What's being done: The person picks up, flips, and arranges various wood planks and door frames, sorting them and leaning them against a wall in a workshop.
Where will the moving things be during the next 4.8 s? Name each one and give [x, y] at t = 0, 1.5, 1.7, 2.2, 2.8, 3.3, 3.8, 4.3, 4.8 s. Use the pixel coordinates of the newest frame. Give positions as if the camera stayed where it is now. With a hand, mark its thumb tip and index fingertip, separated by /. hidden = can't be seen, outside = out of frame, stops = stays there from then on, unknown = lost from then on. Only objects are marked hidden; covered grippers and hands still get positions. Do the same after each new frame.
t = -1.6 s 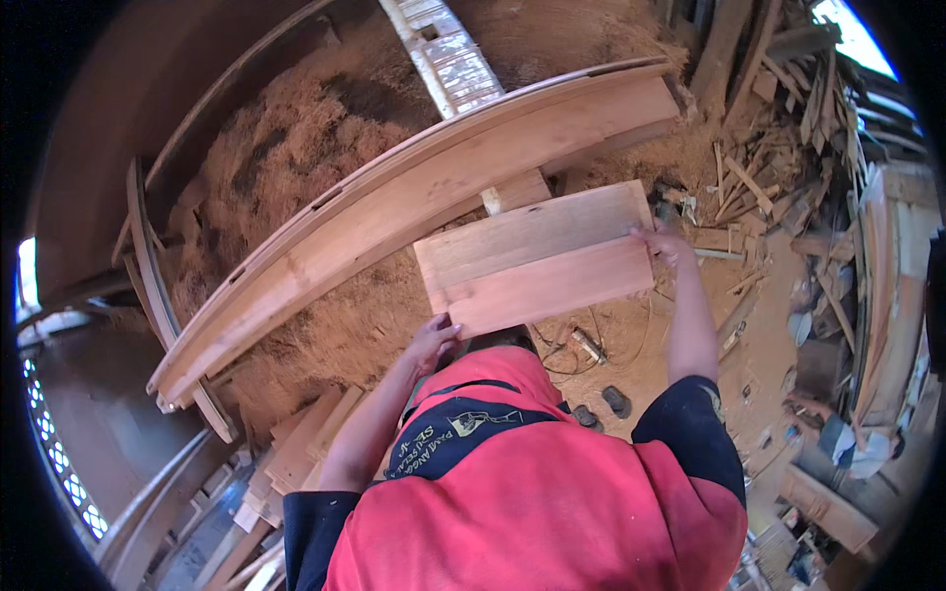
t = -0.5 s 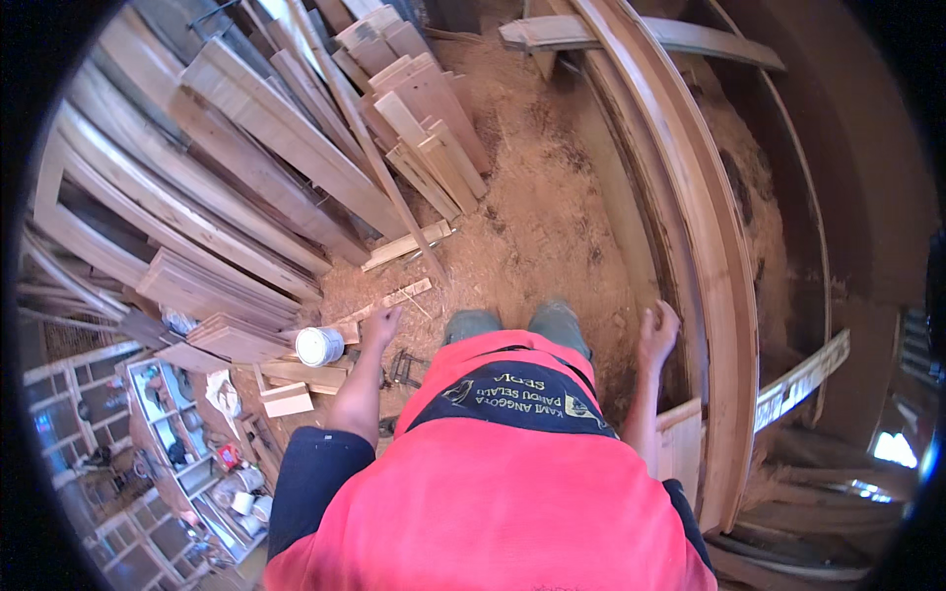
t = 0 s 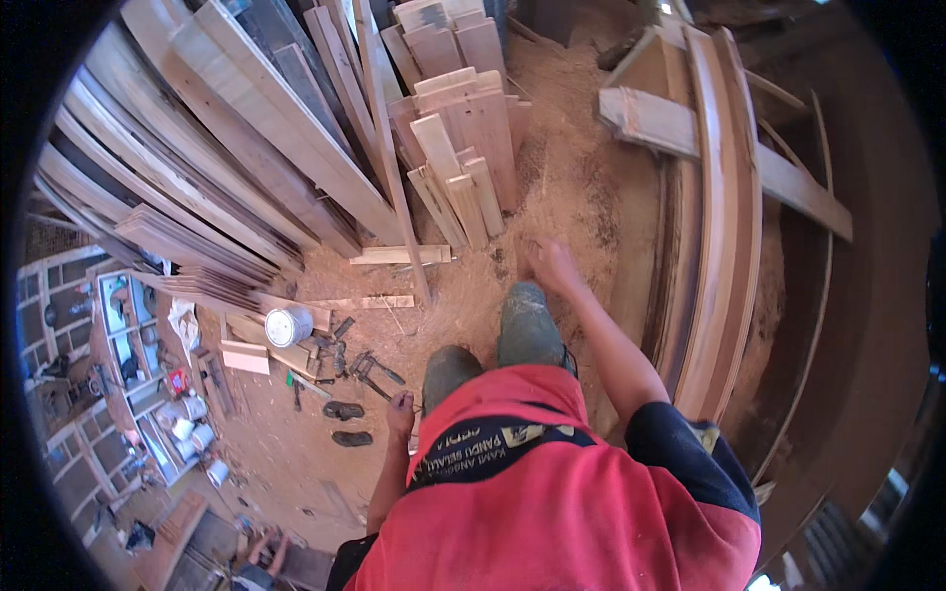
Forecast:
bundle of short wooden planks: [467, 204] [452, 189] [457, 182] [443, 35] [507, 280] [582, 403] [539, 454] [569, 480] [656, 531]
left hand: [413, 393]/[411, 392] [462, 203]/[445, 168] [465, 202]/[449, 166] [474, 174]/[447, 139] [455, 231]/[506, 219] [570, 385]/[582, 392] [548, 421]/[549, 417] [588, 468]/[586, 448] [629, 546]/[662, 527]
right hand: [531, 255]/[532, 241] [451, 175]/[451, 166] [458, 169]/[458, 161] [475, 9]/outside [528, 435]/[540, 396] [554, 482]/[575, 451] [539, 496]/[549, 477] [552, 523]/[571, 503] [559, 517]/[565, 510]

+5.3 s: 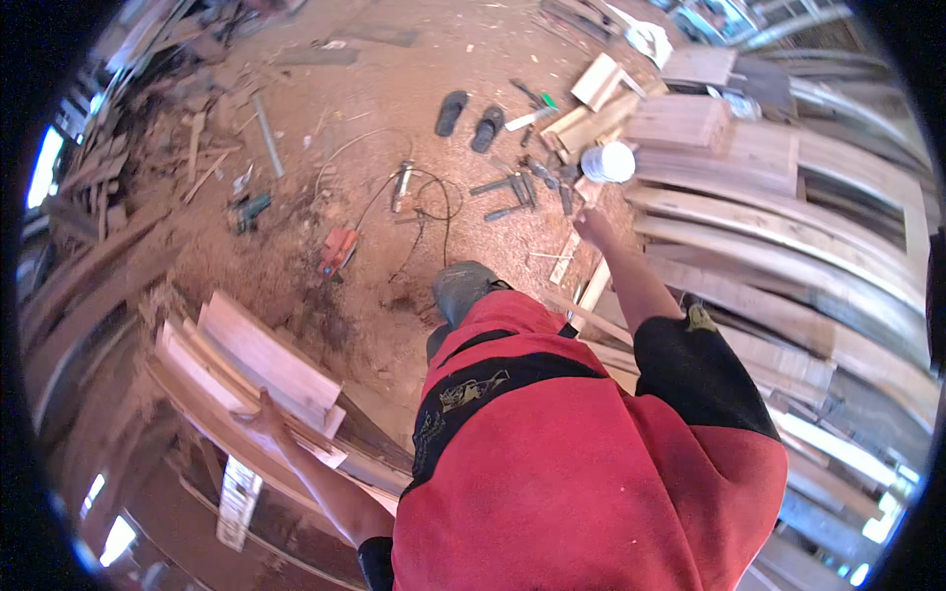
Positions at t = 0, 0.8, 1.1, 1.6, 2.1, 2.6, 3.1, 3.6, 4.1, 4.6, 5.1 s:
bundle of short wooden planks: [244, 393] [238, 414] stops
white plastic bucket: [608, 163] [608, 163] [608, 163] [608, 163] [546, 149] [463, 147] [455, 142] stops
round white bucket lid: [618, 161] [618, 161] [618, 161] [618, 161] [546, 149] [471, 150] [462, 143] [459, 143] [471, 206] [499, 161] [499, 161]
left hand: [264, 388]/[230, 413] [396, 339]/[369, 335] [493, 337]/[486, 332] [478, 295]/[465, 295] [472, 307]/[459, 310] [477, 302]/[461, 313] [472, 299]/[459, 310] [468, 308]/[457, 318] [466, 312]/[454, 322] [464, 307]/[452, 314] [486, 293]/[468, 302]
right hand: [572, 222]/[577, 222] [592, 232]/[590, 231] [586, 188]/[585, 188] [602, 179]/[601, 177] [562, 155]/[557, 152] [473, 136]/[474, 139] [485, 129]/[488, 126] [470, 133]/[476, 132] [480, 203]/[479, 199] [493, 242]/[494, 248] [543, 210]/[544, 206]

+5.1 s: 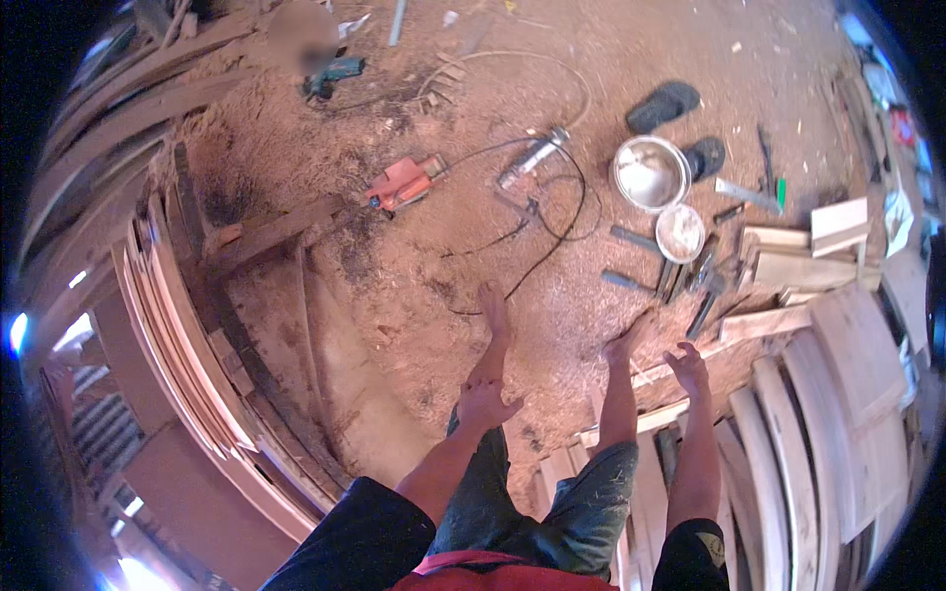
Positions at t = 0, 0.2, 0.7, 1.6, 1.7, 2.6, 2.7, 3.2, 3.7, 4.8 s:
left hand: [519, 399]/[497, 384] [506, 401]/[493, 381] [297, 300]/[312, 290] [353, 144]/[354, 150] [359, 75]/[355, 65] outside outside outside outside outside
right hand: [672, 351]/[677, 344] [670, 347]/[680, 337] [610, 443]/[626, 427] [654, 50]/[660, 61] [652, 36]/[659, 44] outside outside outside outside unknown

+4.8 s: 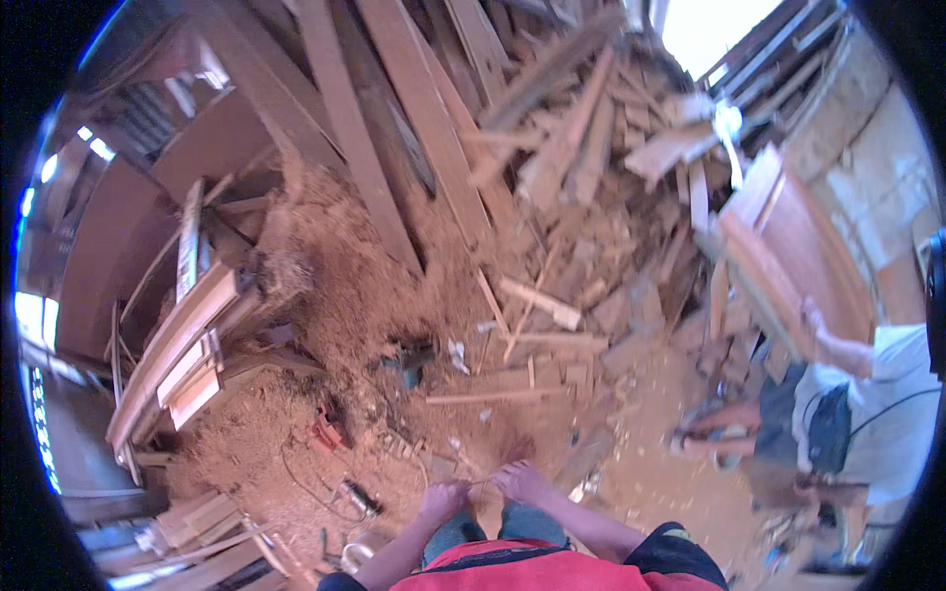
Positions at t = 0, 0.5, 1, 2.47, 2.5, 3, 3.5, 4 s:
long thin wooden stick: [480, 482] [386, 514] outside [388, 577] [390, 575] [339, 522] [227, 528] [223, 543]
left hand: [464, 492]/[466, 490] [365, 542]/[359, 536] outside [382, 537]/[386, 537] [383, 535]/[387, 535] [319, 526]/[336, 528] [196, 573]/[200, 568] outside/[198, 585]
right hand: [497, 485]/[497, 479] [414, 522]/[411, 519] outside [383, 538]/[386, 528] [384, 535]/[389, 525] [338, 444]/[345, 438] [234, 486]/[228, 474] [217, 541]/[222, 538]

